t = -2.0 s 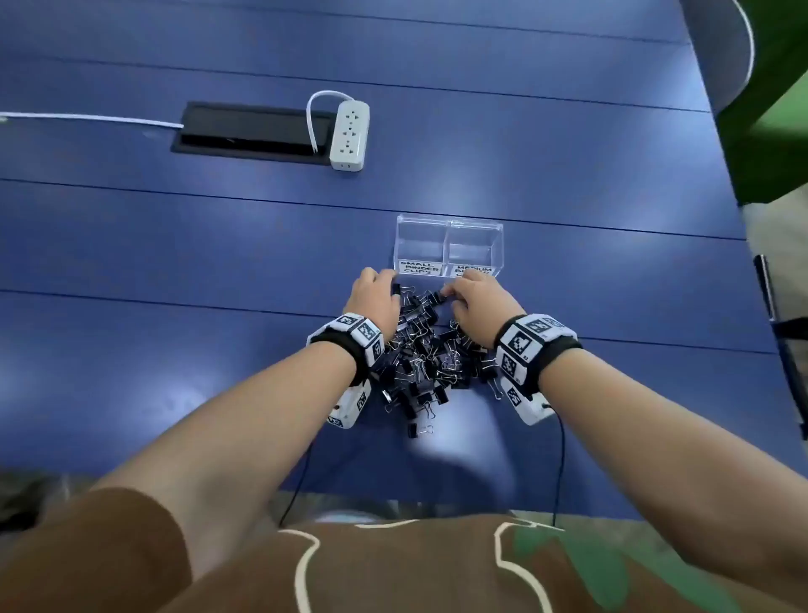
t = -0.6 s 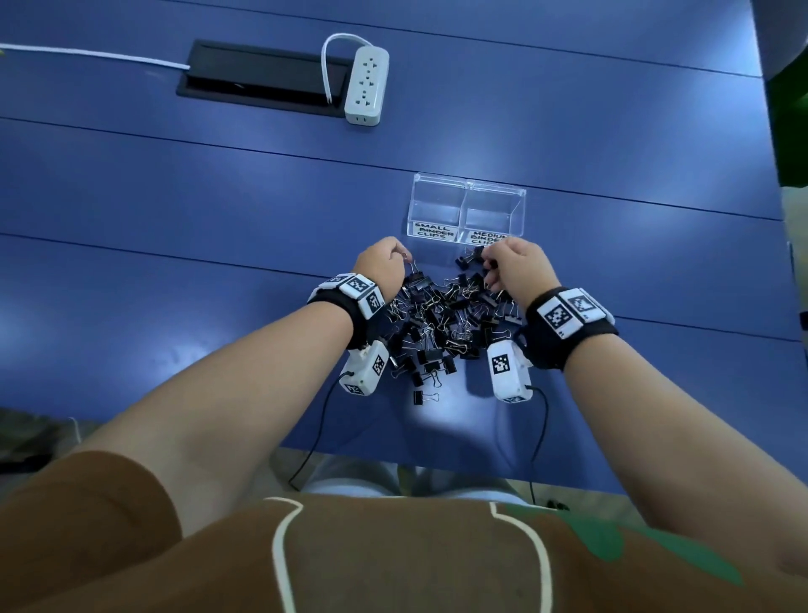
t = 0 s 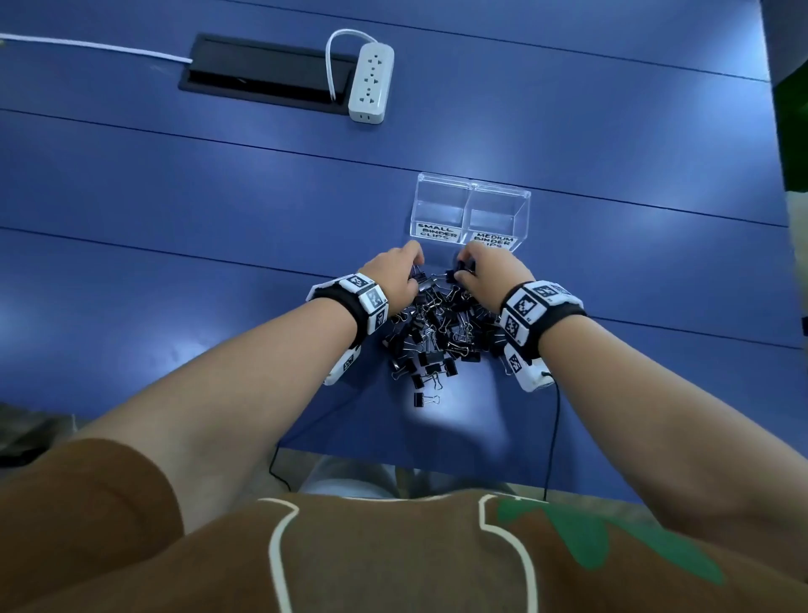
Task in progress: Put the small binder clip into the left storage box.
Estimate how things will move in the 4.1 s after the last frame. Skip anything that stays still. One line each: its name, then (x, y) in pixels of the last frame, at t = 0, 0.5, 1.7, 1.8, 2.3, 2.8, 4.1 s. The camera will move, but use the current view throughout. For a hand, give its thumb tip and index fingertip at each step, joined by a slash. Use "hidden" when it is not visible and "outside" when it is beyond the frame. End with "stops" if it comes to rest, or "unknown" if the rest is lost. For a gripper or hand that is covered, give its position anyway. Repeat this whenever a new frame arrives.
small black binder clip: (462, 268) (462, 182) (446, 214) (446, 214) (446, 214) hidden hidden
small black binder clip: hidden hidden hidden hidden (409, 286) (446, 193) hidden
left hand: (410, 278)/(417, 263) (420, 271)/(416, 268) (397, 271)/(410, 266) (397, 278)/(406, 271) (386, 278)/(384, 270) (382, 273)/(382, 275) (446, 203)/(446, 195)
right hand: (461, 268)/(463, 261) (447, 183)/(452, 179) (458, 253)/(443, 259) (437, 259)/(435, 267) (411, 291)/(408, 274) (451, 193)/(450, 200) (459, 263)/(452, 262)

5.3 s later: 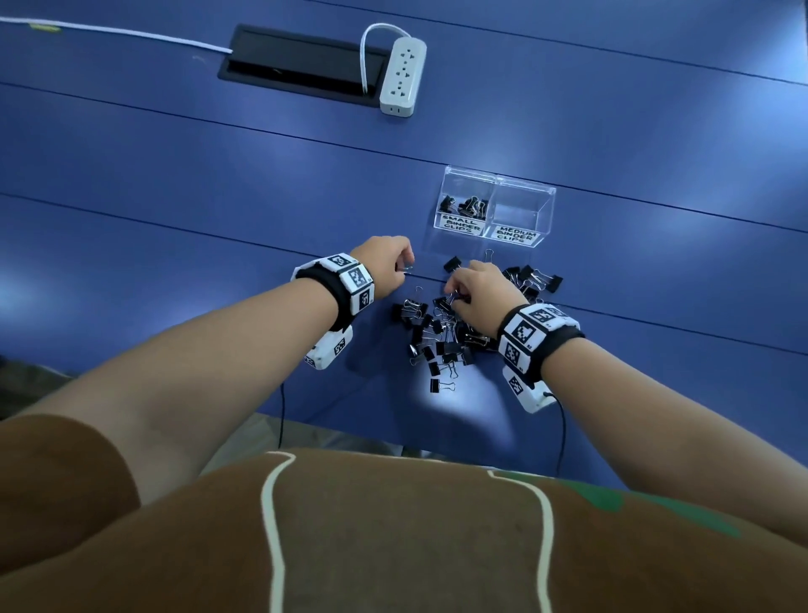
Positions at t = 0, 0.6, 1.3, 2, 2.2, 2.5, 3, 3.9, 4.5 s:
left hand: (397, 272)/(407, 265) (422, 315)/(420, 302) (433, 218)/(434, 221) (400, 253)/(412, 254) (399, 290)/(401, 289) (413, 298)/(404, 292) (404, 290)/(408, 277) (395, 298)/(390, 282) (411, 318)/(403, 305)
right hand: (457, 299)/(450, 293) (485, 258)/(471, 262) (447, 278)/(458, 287) (480, 181)/(478, 172) (462, 215)/(452, 209) (425, 310)/(423, 303) (442, 275)/(447, 266) (450, 284)/(461, 288) (480, 185)/(477, 178)

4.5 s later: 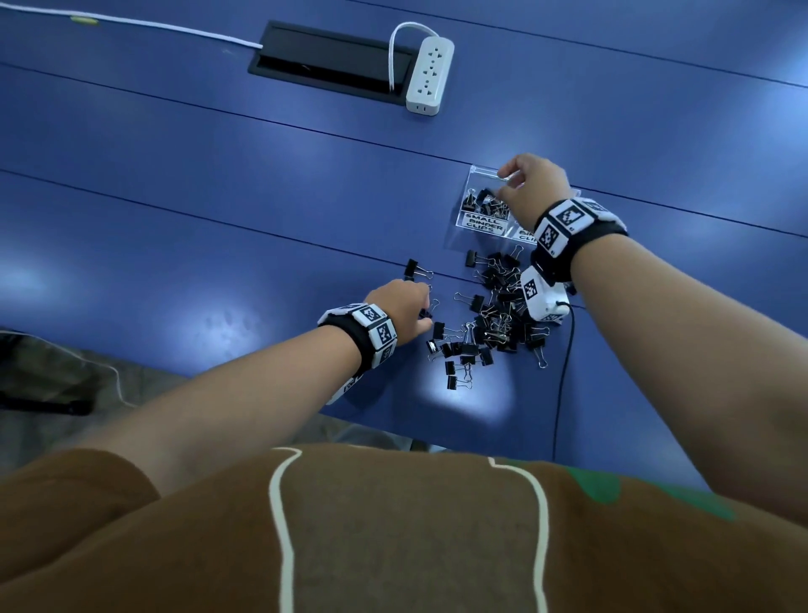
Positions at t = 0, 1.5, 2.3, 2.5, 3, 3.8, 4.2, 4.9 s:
medium black binder clip: hidden (433, 321) (408, 284) stops
left hand: (431, 315)/(423, 301) (436, 330)/(438, 316) (429, 338)/(431, 325) (434, 331)/(436, 325) (445, 349)/(441, 339) (480, 216)/(479, 209) (474, 200)/(484, 190) (462, 392)/(452, 368)
right hand: (506, 185)/(502, 178) (482, 332)/(480, 323) (460, 339)/(458, 328) (483, 310)/(478, 311) (463, 360)/(467, 357) (448, 355)/(457, 347) (514, 226)/(517, 243) (486, 276)/(478, 278)

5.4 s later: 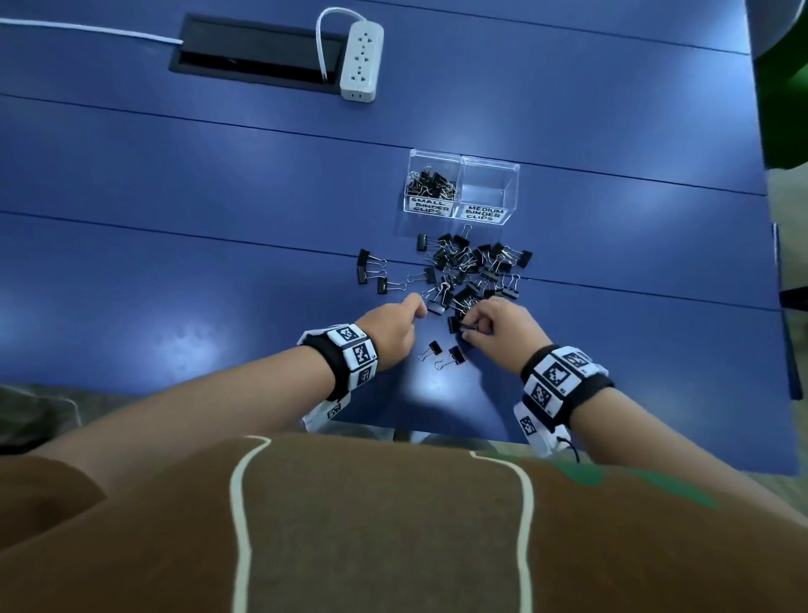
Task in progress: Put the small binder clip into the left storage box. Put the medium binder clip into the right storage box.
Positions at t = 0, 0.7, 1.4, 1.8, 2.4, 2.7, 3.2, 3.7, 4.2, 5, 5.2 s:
small black binder clip: (436, 348) (423, 332) hidden hidden hidden hidden hidden hidden hidden hidden hidden
left hand: (407, 325)/(418, 318) (426, 337)/(419, 329) (405, 285)/(406, 285) (432, 169)/(431, 171) (454, 277)/(457, 276) (470, 305)/(474, 288) (452, 298)/(449, 291) (435, 254)/(423, 253) (441, 178)/(431, 170) (414, 289)/(414, 280) (410, 283)/(416, 276)
right hand: (468, 332)/(468, 328) (457, 330)/(456, 324) (474, 288)/(467, 286) (460, 283)/(463, 275) (514, 272)/(510, 276) (487, 310)/(488, 302) (485, 287)/(492, 289) (445, 172)/(451, 174) (469, 270)/(464, 272) (441, 265)/(446, 258) (446, 266)/(447, 265)

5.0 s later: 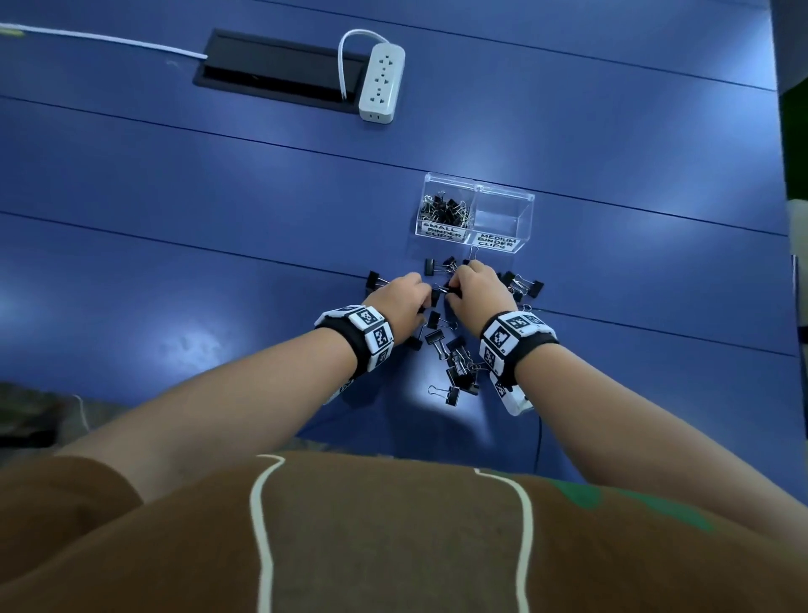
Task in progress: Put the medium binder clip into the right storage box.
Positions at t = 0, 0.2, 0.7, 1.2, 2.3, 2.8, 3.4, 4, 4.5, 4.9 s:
small black binder clip: hidden hidden hidden hidden (510, 274) (478, 199) hidden hidden hidden hidden
left hand: (421, 315)/(422, 305) (417, 309)/(424, 301) (430, 262)/(439, 255) (466, 250)/(467, 242) (443, 266)/(450, 247) (445, 270)/(441, 260) (434, 276)/(436, 272) (433, 270)/(427, 271) (433, 188)/(435, 189) (399, 237)/(405, 237)
right hand: (450, 292)/(455, 284) (455, 294)/(456, 292) (484, 199)/(481, 201) (490, 298)/(489, 298) (521, 272)/(499, 265) (486, 200)/(465, 194) (476, 309)/(485, 296) (483, 202)/(476, 205) (438, 288)/(428, 279) (446, 266)/(444, 263)

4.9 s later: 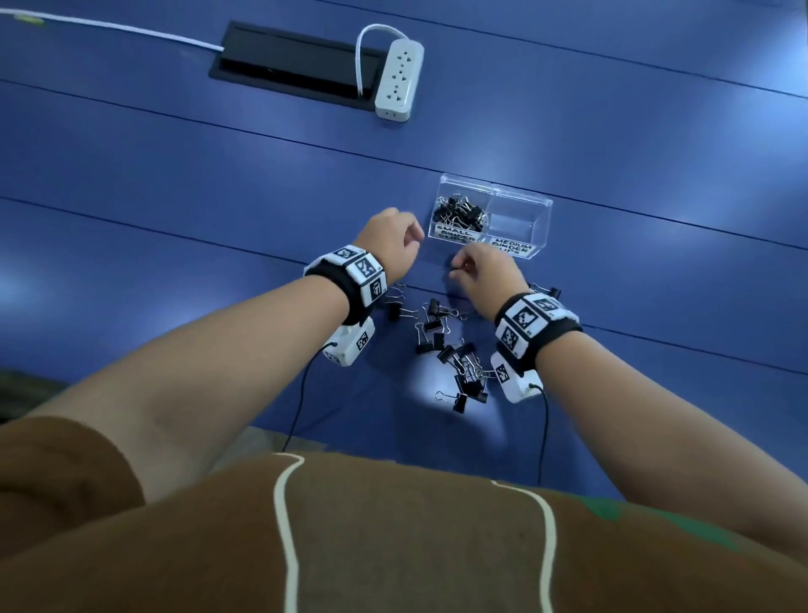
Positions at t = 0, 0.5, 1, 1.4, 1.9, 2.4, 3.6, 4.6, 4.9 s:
left hand: (411, 240)/(417, 239) (403, 289)/(402, 275) (433, 309)/(444, 294) (440, 269)/(445, 266) (444, 303)/(455, 299) (443, 312)/(446, 302) (465, 213)/(476, 202) (452, 306)/(467, 301) (440, 348)/(440, 342)
right hand: (458, 270)/(457, 267) (497, 255)/(487, 257) (553, 319)/(554, 303) (529, 327)/(522, 316) (501, 313)/(478, 298) (487, 326)/(495, 319) (545, 290)/(540, 277) (504, 365)/(488, 363) (515, 335)/(504, 334)

